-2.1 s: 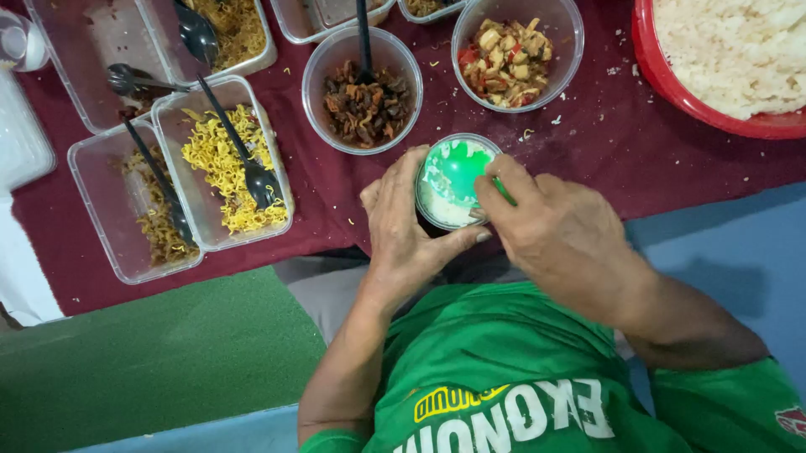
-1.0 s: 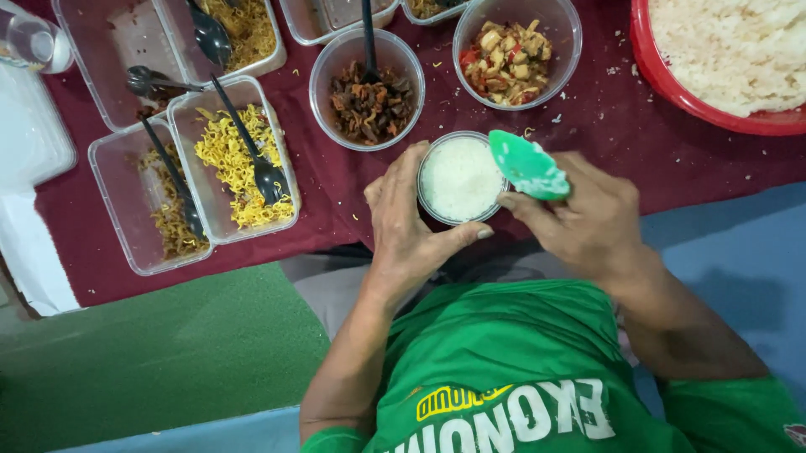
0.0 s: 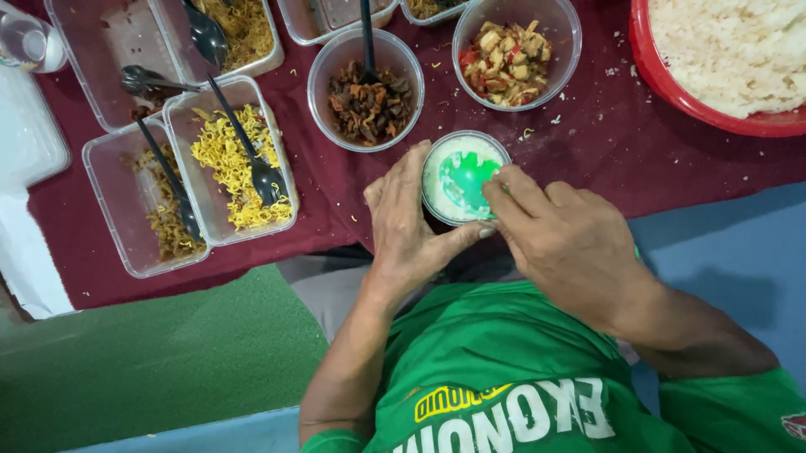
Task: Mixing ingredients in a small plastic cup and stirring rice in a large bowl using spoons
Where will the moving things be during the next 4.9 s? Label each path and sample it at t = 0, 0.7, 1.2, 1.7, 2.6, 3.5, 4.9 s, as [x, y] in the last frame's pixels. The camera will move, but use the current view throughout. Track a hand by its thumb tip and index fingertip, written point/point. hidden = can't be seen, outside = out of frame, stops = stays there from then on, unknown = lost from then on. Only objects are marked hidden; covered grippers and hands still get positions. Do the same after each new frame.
green plastic rice spoon: [471, 179] [465, 166] [463, 165] [488, 175] [475, 177] [467, 166] [497, 134]
right hand: [499, 212]/[491, 181] [505, 199]/[490, 167] [510, 182]/[484, 166] [504, 207]/[493, 176] [507, 213]/[488, 184] [491, 198]/[489, 181] [499, 163]/[501, 121]

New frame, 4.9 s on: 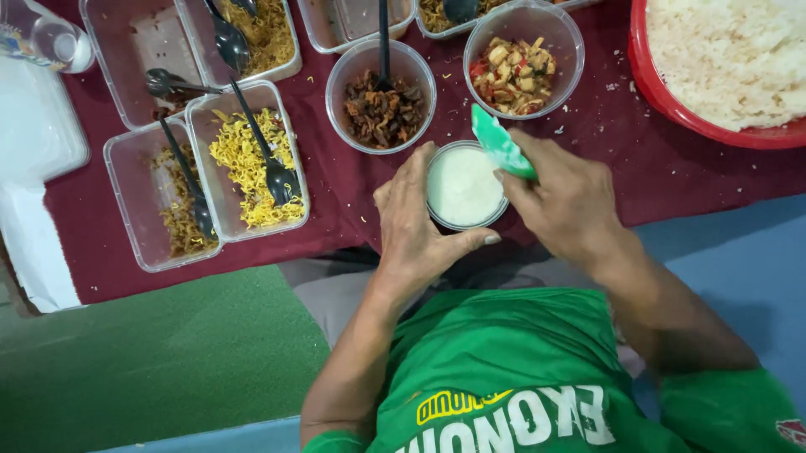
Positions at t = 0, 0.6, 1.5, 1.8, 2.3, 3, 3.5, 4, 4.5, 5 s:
green plastic rice spoon: [501, 143] [468, 193] [469, 172] [461, 173] [491, 164] [494, 135] [484, 140] [475, 180] [469, 173] [465, 169]
right hand: [503, 171]/[506, 131] [490, 229]/[485, 205] [500, 224]/[481, 183] [495, 201]/[481, 183] [509, 193]/[500, 162] [500, 164]/[498, 130] [501, 178]/[497, 141] [494, 218]/[494, 195] [493, 205]/[492, 190] [506, 207]/[494, 198]

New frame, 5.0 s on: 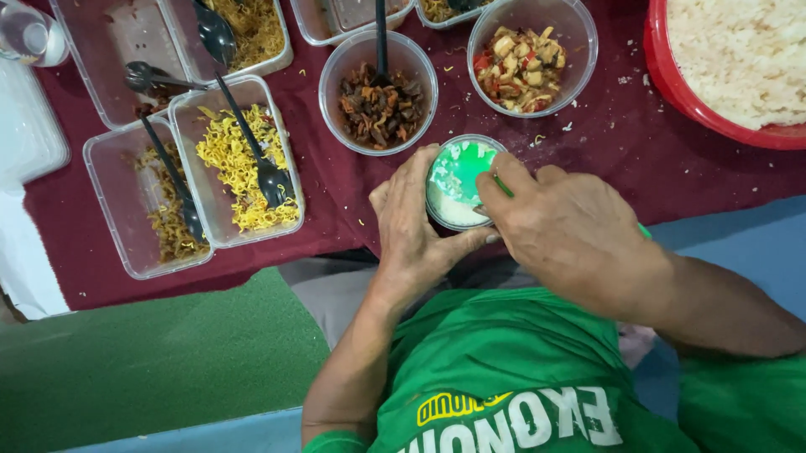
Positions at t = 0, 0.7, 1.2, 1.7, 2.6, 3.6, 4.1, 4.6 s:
green plastic rice spoon: [469, 170] [462, 174] [519, 152] [507, 138] [470, 177] [465, 176] [473, 186] [509, 154]
right hand: [512, 210]/[500, 201] [512, 189]/[481, 179] [531, 191]/[532, 149] [499, 168]/[513, 123] [496, 224]/[491, 185] [499, 208]/[490, 188] [491, 210]/[482, 185] [508, 179]/[513, 137]

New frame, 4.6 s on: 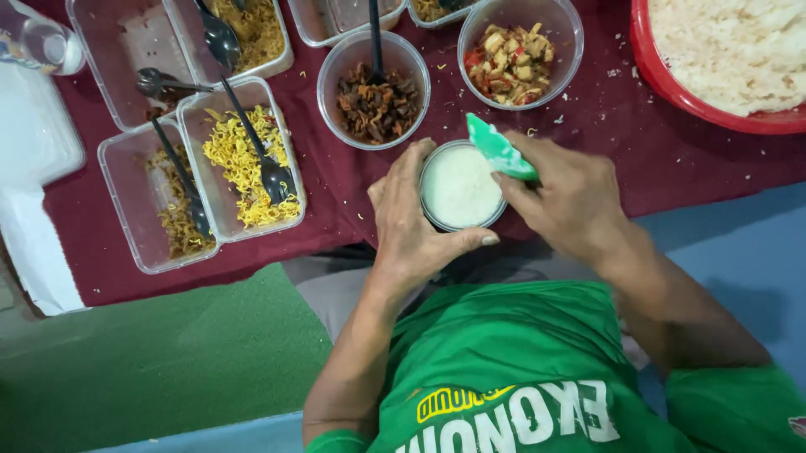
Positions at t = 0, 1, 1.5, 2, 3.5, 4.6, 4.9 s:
green plastic rice spoon: [500, 148] [469, 175] [463, 171] [459, 172] [481, 141] [460, 175] [457, 176]
left hand: [497, 242]/[425, 144] [492, 229]/[427, 151] [486, 223]/[431, 151] [486, 231]/[432, 150] [494, 247]/[429, 150] [490, 236]/[434, 153] [491, 240]/[436, 154]
right hand: [500, 172]/[504, 132] [492, 218]/[489, 183] [483, 210]/[486, 189] [487, 216]/[480, 183] [480, 173]/[492, 130] [486, 215]/[484, 193] [485, 210]/[486, 195]

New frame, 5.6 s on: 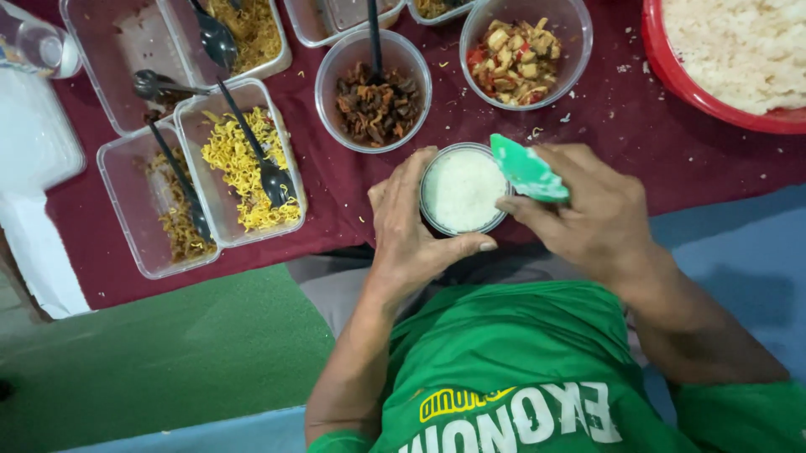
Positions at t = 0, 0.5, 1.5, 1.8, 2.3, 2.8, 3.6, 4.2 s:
green plastic rice spoon: [528, 170] [477, 134] [459, 177] [455, 176] [456, 191] [457, 178] [490, 168] [482, 154]
left hand: [495, 248]/[432, 153] [495, 250]/[427, 150] [483, 234]/[430, 153] [491, 238]/[430, 154] [492, 239]/[431, 155] [491, 242]/[432, 155] [491, 241]/[431, 153] [495, 250]/[427, 148]
right hand: [500, 200]/[522, 151] [478, 161]/[478, 121] [494, 221]/[480, 182] [493, 214]/[472, 181] [492, 207]/[468, 187] [500, 194]/[481, 175] [505, 195]/[494, 167] [484, 171]/[488, 138]

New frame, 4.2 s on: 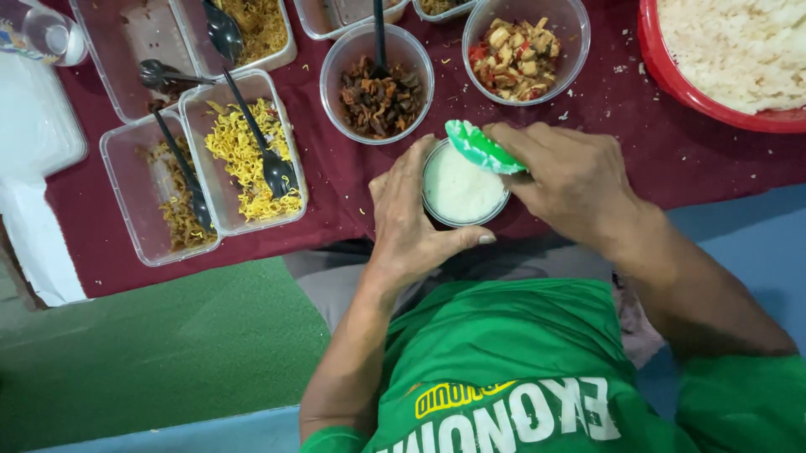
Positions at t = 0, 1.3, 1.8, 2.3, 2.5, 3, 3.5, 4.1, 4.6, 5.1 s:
green plastic rice spoon: [484, 147] [456, 175] [514, 171] [490, 141] [483, 166] [468, 169] [462, 169] [455, 175] [520, 169] [479, 141]
right hand: [486, 164]/[490, 131] [501, 197]/[471, 170] [493, 197]/[512, 150] [488, 162]/[492, 123] [486, 195]/[489, 160] [495, 200]/[492, 172] [496, 199]/[489, 181] [498, 181]/[469, 170] [502, 188]/[515, 146] [478, 167]/[486, 122]

